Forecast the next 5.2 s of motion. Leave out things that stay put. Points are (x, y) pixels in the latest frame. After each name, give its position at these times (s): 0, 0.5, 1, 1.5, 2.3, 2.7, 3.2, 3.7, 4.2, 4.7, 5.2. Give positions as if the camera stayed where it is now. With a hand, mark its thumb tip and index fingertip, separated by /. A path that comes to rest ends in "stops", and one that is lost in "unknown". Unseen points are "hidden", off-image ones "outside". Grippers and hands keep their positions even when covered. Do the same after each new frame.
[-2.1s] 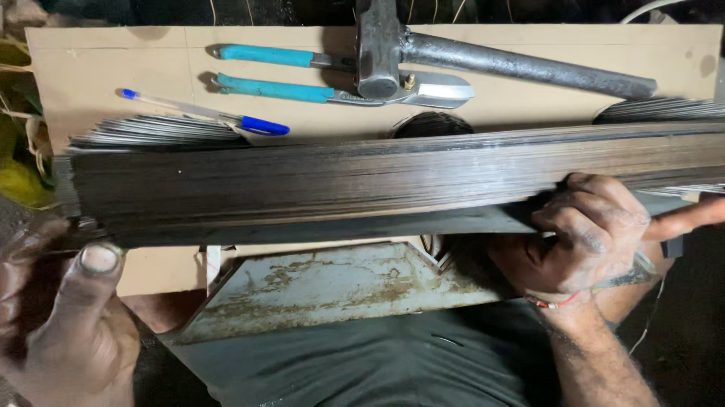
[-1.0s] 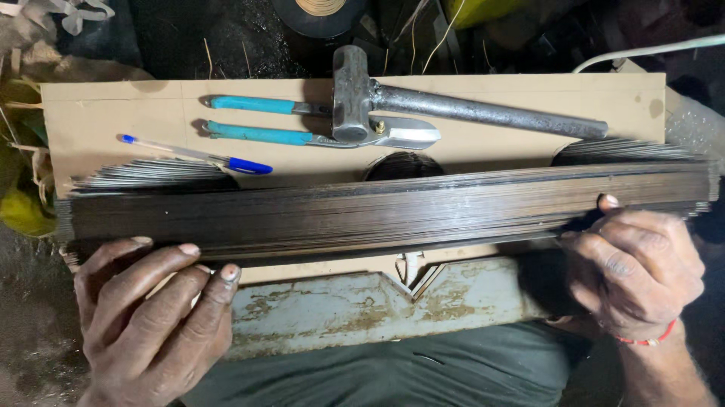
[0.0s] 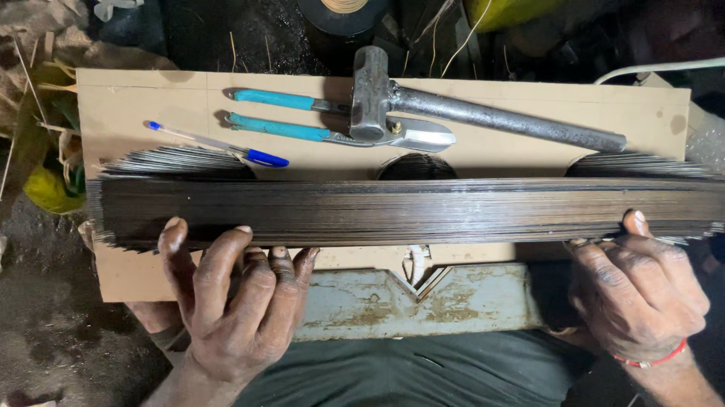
dark thin steel lamination sheet: (408, 242) (413, 228) hidden hidden hidden hidden hidden hidden hidden hidden hidden
heavily rust-stained notched steel sheet: (417, 313) (417, 313) (417, 313) (417, 313) (417, 313) (413, 319) (418, 332) (418, 333) (437, 317) (501, 286) (503, 250)
left hand: (309, 255)/(278, 262) (317, 246)/(284, 263) (314, 276)/(289, 246) (375, 332)/(400, 283) (374, 344)/(409, 285) (375, 316)/(405, 287) (387, 333)/(426, 296) (352, 379)/(369, 306) (411, 333)/(485, 277) (486, 297)/(541, 264) (537, 273)/(620, 216)
right hand: (597, 254)/(581, 241) (595, 245)/(580, 233) (544, 288)/(543, 258) (445, 334)/(427, 281) (460, 340)/(437, 285) (460, 338)/(434, 280) (454, 344)/(438, 293) (615, 360)/(595, 335) (611, 293)/(628, 284) (601, 290)/(624, 264) (579, 266)/(622, 243)

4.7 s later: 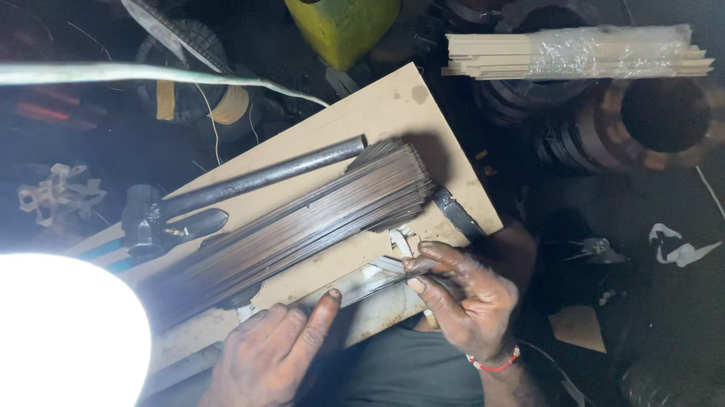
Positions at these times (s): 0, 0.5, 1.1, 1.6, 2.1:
heavily rust-stained notched steel sheet: (244, 337) (219, 300) (215, 271) (241, 287) (238, 283)
left hand: (307, 335)/(329, 286) (316, 299)/(334, 224) (349, 247)/(360, 218) (373, 271)/(392, 218) (386, 259)/(401, 205)
right hand: (420, 277)/(426, 243) (424, 255)/(443, 217) (430, 249)/(445, 215) (435, 249)/(433, 235) (479, 215)/(489, 212)

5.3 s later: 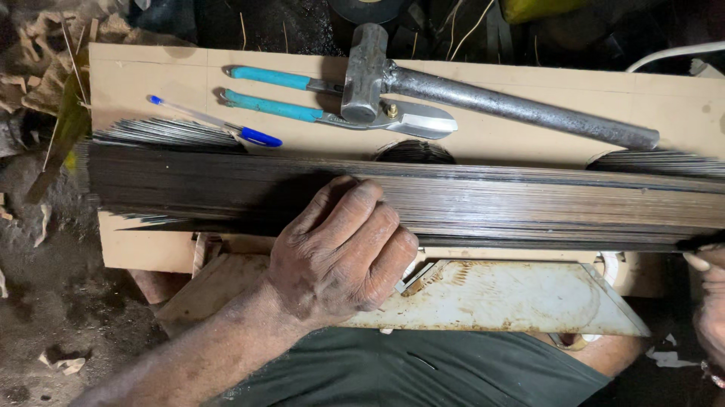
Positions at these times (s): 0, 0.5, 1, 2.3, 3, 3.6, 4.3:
knife with dark taped handle: hidden hidden hidden (547, 277) (511, 270) (573, 296) (591, 293)
left hand: (406, 234)/(392, 236) (401, 234)/(391, 235) (391, 232)/(387, 230) (423, 255)/(405, 248) (412, 255)/(400, 246) (410, 251)/(400, 242) (395, 229)/(398, 233)
right hand: (671, 267)/(678, 260) (675, 265)/(686, 259) outside (598, 313)/(586, 298) (567, 319)/(523, 297) (607, 340)/(582, 307) (619, 321)/(636, 279)

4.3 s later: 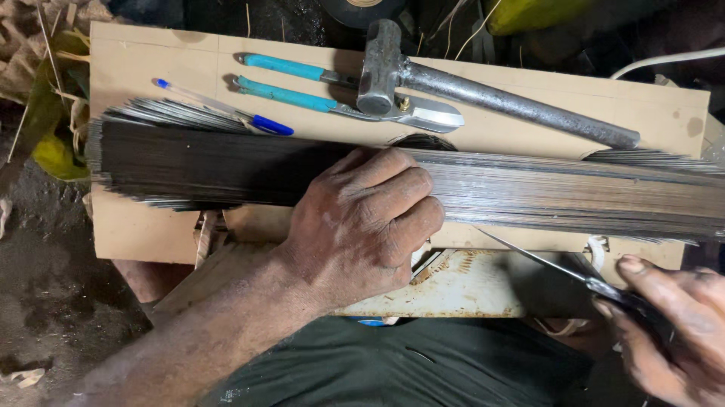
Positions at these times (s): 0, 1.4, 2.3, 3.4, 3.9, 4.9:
heavily rust-stained notched steel sheet: (442, 219) (420, 228) (422, 214) (415, 224) hidden hidden
knife with dark taped handle: (583, 279) (568, 291) (562, 274) (565, 280) (664, 254) (658, 269)
left hand: (412, 215)/(415, 219) (331, 237)/(328, 234) (271, 218)/(287, 210) (234, 222)/(229, 225) (226, 209)/(239, 208) (381, 314)/(398, 273)
right hand: (608, 306)/(623, 265) (613, 254)/(636, 245) (602, 239)/(630, 234) (608, 244)/(630, 243) (656, 255)/(676, 249) (448, 322)/(435, 247)

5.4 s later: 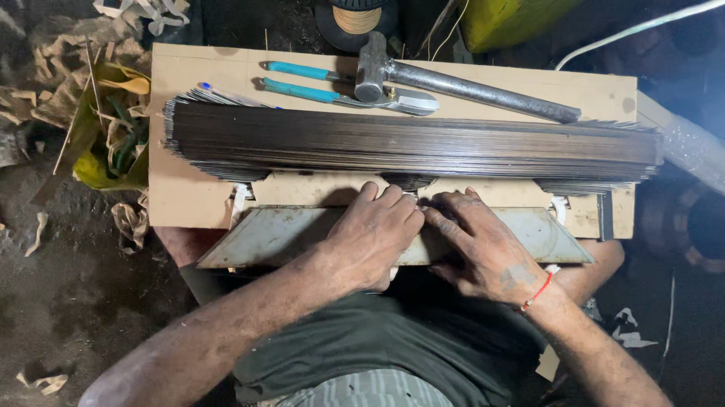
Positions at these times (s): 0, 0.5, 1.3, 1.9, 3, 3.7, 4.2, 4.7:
pale rust-speckled notched steel sheet: (410, 248) (392, 245) (342, 160) (329, 159) (388, 182) (395, 214) (394, 181) (411, 170)
knife with dark taped handle: (605, 215) (605, 215) hidden hidden hidden hidden hidden (628, 202)
left hand: (382, 267)/(405, 226) (265, 276)/(269, 261) (213, 219)/(139, 167) (224, 211)/(135, 154) (159, 179)/(175, 167) (120, 220)/(125, 225) (213, 173)/(182, 145) (386, 175)/(390, 165)
right hand: (440, 276)/(424, 209) (487, 250)/(459, 222) (354, 191)/(356, 170) (332, 201)/(330, 181) (446, 206)/(458, 183) (481, 193)/(497, 187) (474, 194)/(485, 179) (613, 221)/(641, 217)

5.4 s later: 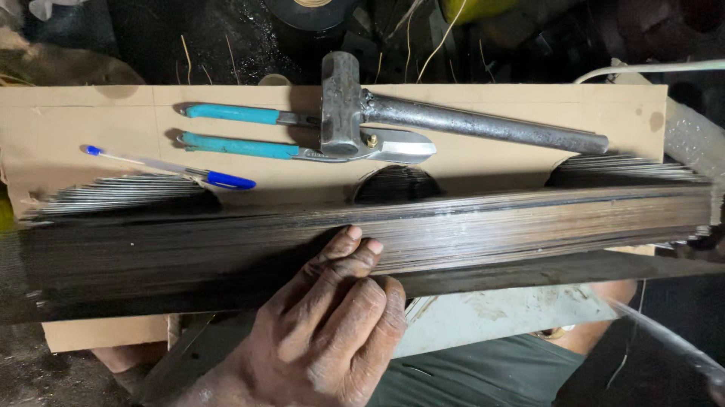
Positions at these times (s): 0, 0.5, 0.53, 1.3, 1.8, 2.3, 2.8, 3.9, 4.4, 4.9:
pale rust-speckled notched steel sheet: (408, 283) (412, 285) (413, 286) (411, 281) (404, 276) (398, 272) (394, 270) (398, 265) hidden hidden
knife with dark taped handle: (671, 338) (574, 299) (572, 298) (517, 311) (580, 325) (620, 250) hidden hidden (647, 294) (647, 294)
left hand: (396, 296)/(388, 286) (399, 292)/(389, 287) (399, 291)/(389, 287) (392, 291)/(387, 280) (393, 275)/(390, 270) (266, 286)/(251, 285) (196, 292)/(155, 286) (219, 280)/(189, 285) (295, 343)/(274, 300) (331, 347)/(331, 280)
right hand: (641, 331)/(657, 317) (620, 330)/(618, 308) (620, 329)/(615, 307) (565, 358)/(556, 336) (588, 340)/(589, 320) (640, 264)/(653, 255) (539, 269)/(541, 253) (558, 260)/(554, 258) (437, 341)/(414, 292) (441, 343)/(416, 295)

